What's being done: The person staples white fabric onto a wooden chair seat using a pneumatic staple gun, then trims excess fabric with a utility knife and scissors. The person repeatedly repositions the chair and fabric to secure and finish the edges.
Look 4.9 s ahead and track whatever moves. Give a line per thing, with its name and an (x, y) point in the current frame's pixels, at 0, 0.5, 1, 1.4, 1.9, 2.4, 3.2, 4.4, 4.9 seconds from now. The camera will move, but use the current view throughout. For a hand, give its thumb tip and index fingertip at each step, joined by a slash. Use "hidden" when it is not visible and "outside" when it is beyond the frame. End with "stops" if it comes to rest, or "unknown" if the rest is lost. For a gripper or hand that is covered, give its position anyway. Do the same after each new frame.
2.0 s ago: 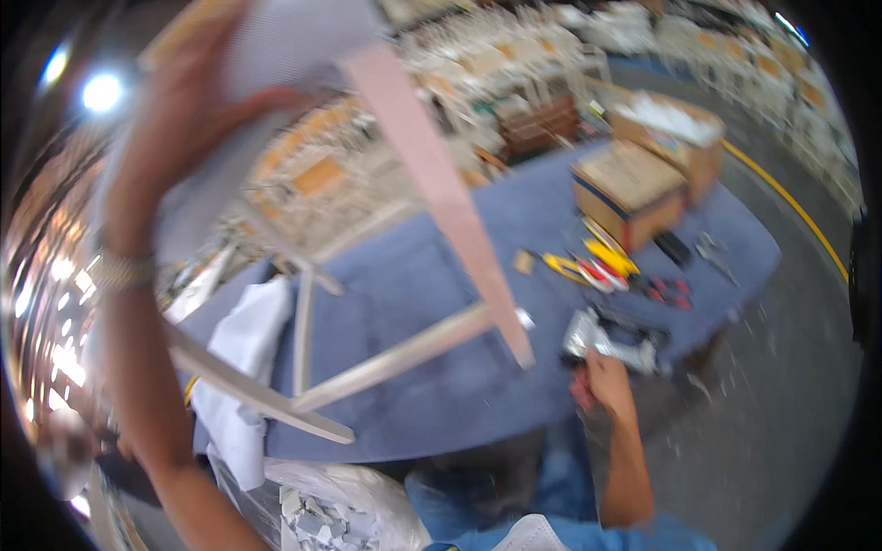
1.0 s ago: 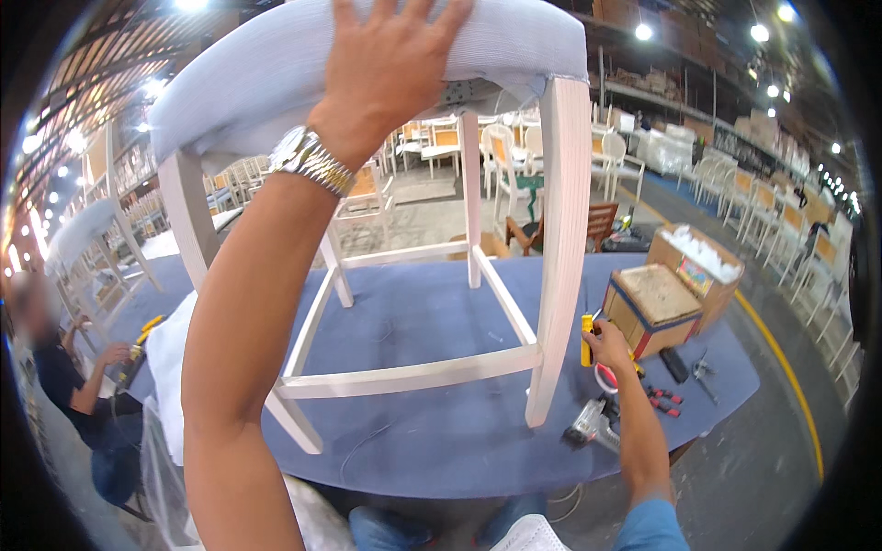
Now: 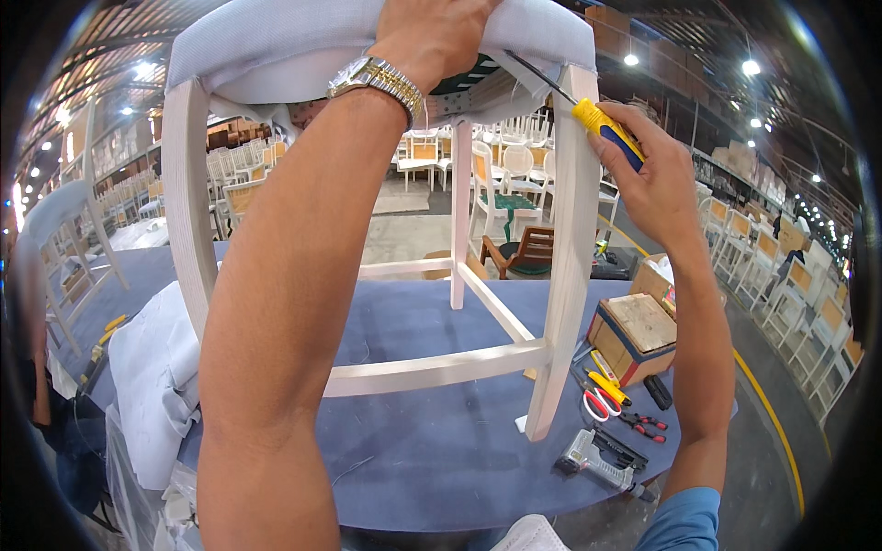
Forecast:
white wooden chair with upholstered seat: (386, 117) (389, 122) (387, 134) (381, 140) (381, 130) (385, 120) (383, 128) (339, 282) (339, 282)
yellow and blue screwdriver: (590, 117) (589, 119) (624, 102) (626, 96) (637, 76) (624, 77) (629, 90) (633, 351) outside
left hand: (467, 13)/outside (488, 13)/outside (516, 13)/outside (515, 9)/outside (506, 23)/outside (509, 27)/outside (506, 22)/outside (505, 418)/(488, 328) outside
right hand: (597, 137)/(602, 112) (595, 140)/(601, 124) (635, 120)/(640, 89) (636, 115)/(639, 82) (655, 97)/(647, 61) (638, 92)/(629, 57) (653, 111)/(633, 68) (635, 374)/(596, 334) outside

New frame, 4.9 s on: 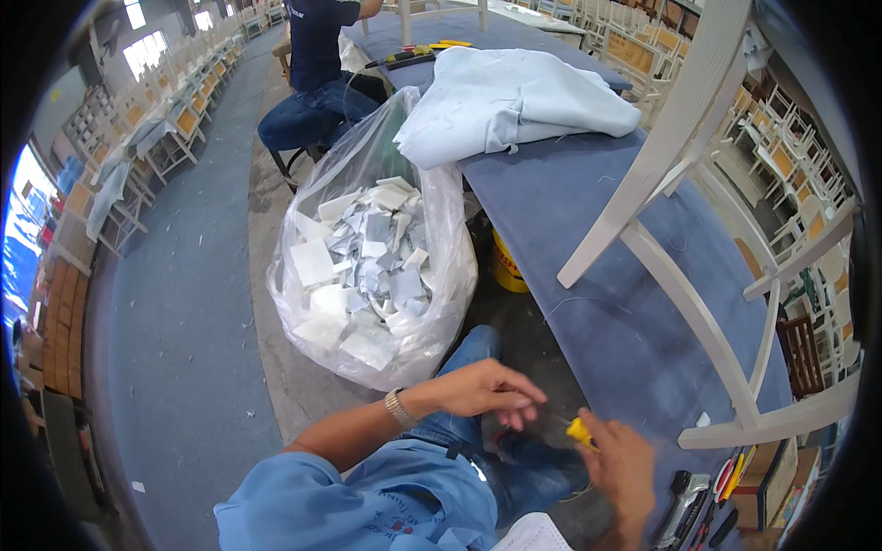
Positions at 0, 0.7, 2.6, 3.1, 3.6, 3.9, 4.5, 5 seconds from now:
white wooden chair with upholstered seat: (765, 186) (765, 186) (765, 186) (765, 186) (765, 186) (765, 186) (832, 164) hidden
yellow and blue screwdriver: (579, 431) (646, 425) (655, 383) (655, 383) (655, 383) (656, 384) (671, 490) hidden
left hand: (529, 402)/(543, 403) (548, 427)/(553, 415) (476, 384)/(476, 384) (478, 382)/(477, 380) (479, 382)/(478, 380) (480, 361)/(481, 359) (638, 133)/(643, 142) (774, 139)/(767, 33)
right hand: (582, 454)/(587, 416) (631, 439)/(658, 417) unknown

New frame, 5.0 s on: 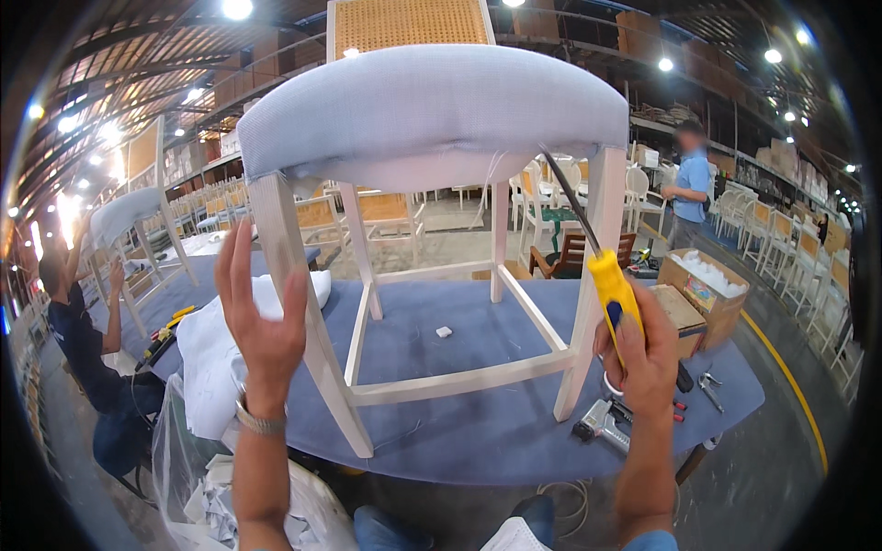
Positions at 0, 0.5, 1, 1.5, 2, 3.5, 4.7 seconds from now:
white wooden chair with upholstered seat: (434, 158) (438, 151) (435, 149) (429, 155) (427, 156) (418, 157) (410, 162)
yellow and blue screwdriver: (606, 275) (547, 205) (543, 211) (535, 204) (537, 196) (523, 140) (551, 148)
left hand: (305, 272)/(254, 221) (435, 143)/(434, 41) (433, 136)/(440, 41) (436, 136)/(442, 44) (435, 136)/(444, 43) (433, 132)/(443, 44) (440, 137)/(434, 41)
right hand: (620, 323)/(616, 275) (572, 242)/(567, 194) (572, 241)/(560, 202) (554, 241)/(552, 192) (558, 231)/(559, 185) (573, 164)/(530, 139) (576, 169)/(557, 133)

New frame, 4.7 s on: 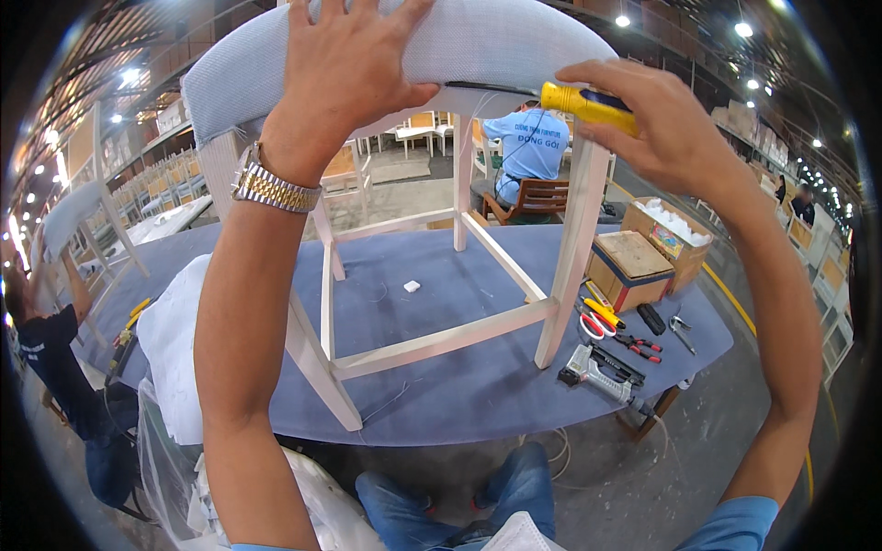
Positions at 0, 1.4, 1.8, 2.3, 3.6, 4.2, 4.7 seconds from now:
white wooden chair with upholstered seat: (402, 107) hidden hidden (436, 143) (463, 104) (455, 99) (451, 98)
yellow and blue screwdriver: (562, 99) (518, 465) (641, 361) (628, 326) stops
silver pneumatic staple gun: (602, 375) (602, 375) (602, 375) (602, 375) (612, 385) (610, 200) (607, 179)
right hand: (584, 122)/(564, 84) (524, 469)/(500, 447) (630, 378)/(636, 367) (596, 399)/(592, 387) (577, 387)/(594, 364) (547, 171)/(565, 150) (541, 155)/(556, 135)

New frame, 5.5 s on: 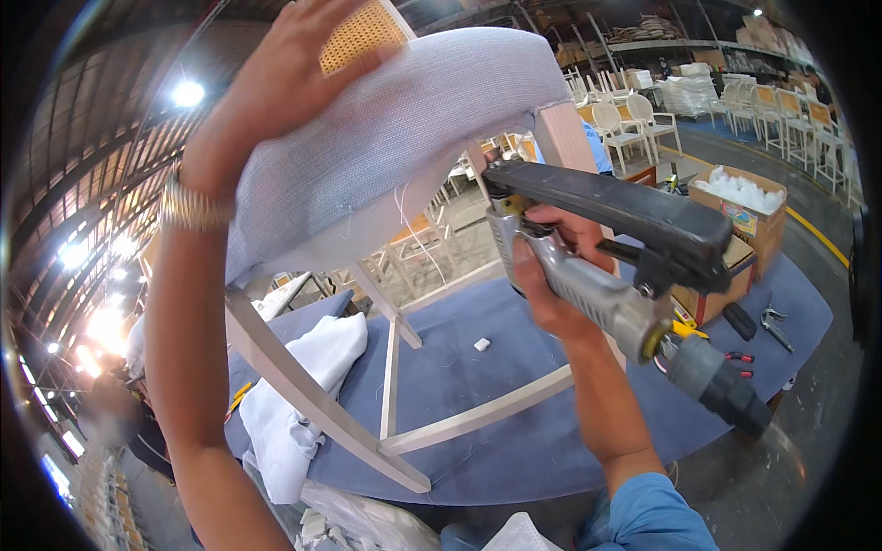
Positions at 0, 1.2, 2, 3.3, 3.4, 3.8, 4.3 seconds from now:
yellow and blue screwdriver: (701, 362) (701, 362) (701, 362) (701, 362) (701, 362) (701, 362) (715, 346)
silver pneumatic staple gun: (606, 262) (561, 227) (707, 429) (666, 410) stops
left hand: (391, 76)/outside (441, 146)/(433, 37) (451, 249)/(485, 184) outside outside (478, 537)/(493, 521) (482, 545)/(480, 540)
right hand: (524, 242)/(543, 212) (479, 221)/(484, 194) (680, 407)/(699, 384) (654, 401)/(652, 427) (654, 407)/(653, 426) (719, 361)/(725, 353) (728, 351)/(730, 348)

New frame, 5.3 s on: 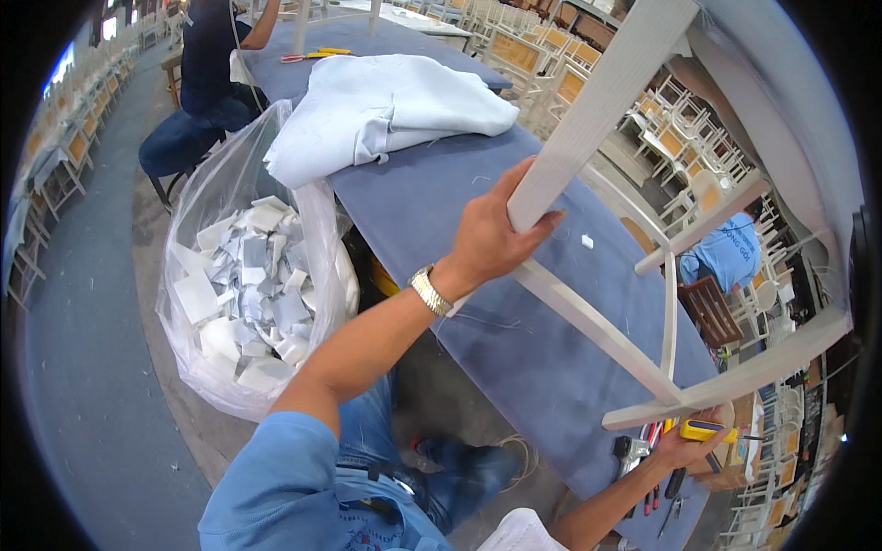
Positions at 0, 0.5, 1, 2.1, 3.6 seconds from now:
white wooden chair with upholstered seat: (730, 193) (726, 148) (749, 134) (761, 141) (765, 160)
yellow and blue screwdriver: (708, 433) (692, 370) (692, 381) (719, 458) (719, 458)
left hand: (552, 217)/(532, 162) (535, 174)/(517, 175) (533, 212)/(514, 206) (519, 219)/(504, 208) (496, 176)/(488, 162)
right hand: (725, 431)/(721, 408) (704, 373)/(708, 364) (694, 374)/(692, 369) unknown

